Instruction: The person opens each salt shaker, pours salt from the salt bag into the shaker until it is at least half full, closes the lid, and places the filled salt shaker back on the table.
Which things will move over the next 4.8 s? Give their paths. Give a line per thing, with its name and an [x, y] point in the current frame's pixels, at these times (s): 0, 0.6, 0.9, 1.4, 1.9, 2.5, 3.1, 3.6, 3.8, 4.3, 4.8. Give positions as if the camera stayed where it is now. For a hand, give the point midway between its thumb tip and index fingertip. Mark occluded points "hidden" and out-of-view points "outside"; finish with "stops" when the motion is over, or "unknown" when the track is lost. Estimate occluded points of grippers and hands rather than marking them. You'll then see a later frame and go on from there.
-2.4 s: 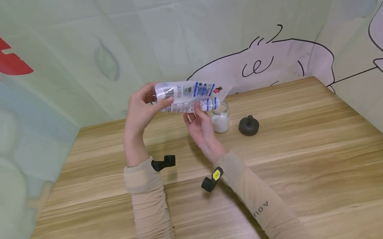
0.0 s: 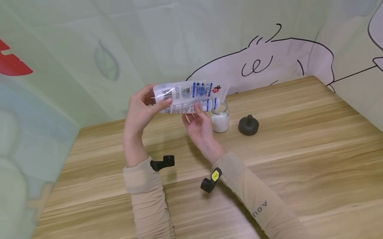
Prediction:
white and blue salt bag: [190, 98] [189, 99] [188, 99] [187, 99] [187, 101] [186, 102] [186, 103] [185, 106] [186, 107] [186, 107] [185, 110]
left hand: [162, 95] [161, 98] [161, 101] [161, 103] [162, 106] [162, 110] [162, 112] [164, 116] [166, 117] [167, 118] [169, 119]

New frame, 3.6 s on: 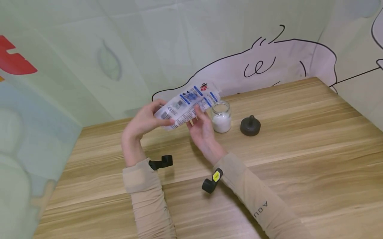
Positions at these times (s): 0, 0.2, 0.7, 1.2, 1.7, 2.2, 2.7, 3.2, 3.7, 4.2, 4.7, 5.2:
white and blue salt bag: [187, 106] [188, 106] [189, 107] [187, 110] [186, 112] [187, 114] stops
left hand: [166, 116] [168, 117] [170, 117] [171, 118] [170, 119] [171, 122] [170, 116] [169, 112] [167, 105] [167, 108] stops

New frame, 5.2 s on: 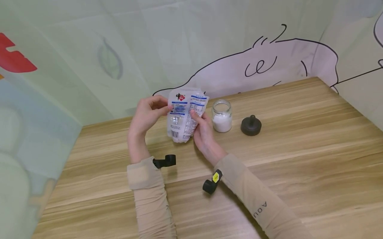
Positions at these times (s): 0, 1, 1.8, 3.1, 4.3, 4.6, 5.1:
white and blue salt bag: [186, 114] [183, 115] [181, 116] [177, 119] [174, 120] stops
left hand: [165, 106] [163, 108] [160, 110] [158, 107] stops

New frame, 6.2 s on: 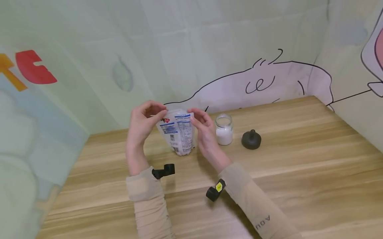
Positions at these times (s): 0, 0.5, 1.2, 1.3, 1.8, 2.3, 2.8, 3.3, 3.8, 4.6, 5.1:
left hand: [159, 110] [159, 104] [164, 98] [165, 97] [178, 95] [188, 95] [205, 99] [218, 107] [218, 112] [219, 116] [218, 119]
right hand: [185, 114] [184, 107] [188, 98] [188, 98] [199, 95] [217, 97] [228, 103] [232, 107] [235, 116] [239, 126] [241, 131]

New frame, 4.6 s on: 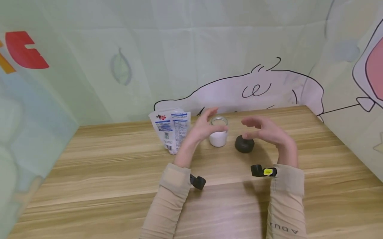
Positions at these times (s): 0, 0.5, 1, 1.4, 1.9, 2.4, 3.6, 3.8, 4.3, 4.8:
black salt shaker lid: [244, 143] [244, 143] [244, 143] [244, 142] [244, 142] [244, 141] [244, 127] [243, 125] [240, 121] [234, 117]
left hand: [215, 117] [214, 120] [214, 123] stops
right hand: [234, 129] [235, 134] [234, 138] [232, 141] [232, 144] [232, 144] [234, 128] [232, 126] [230, 119] [226, 117]

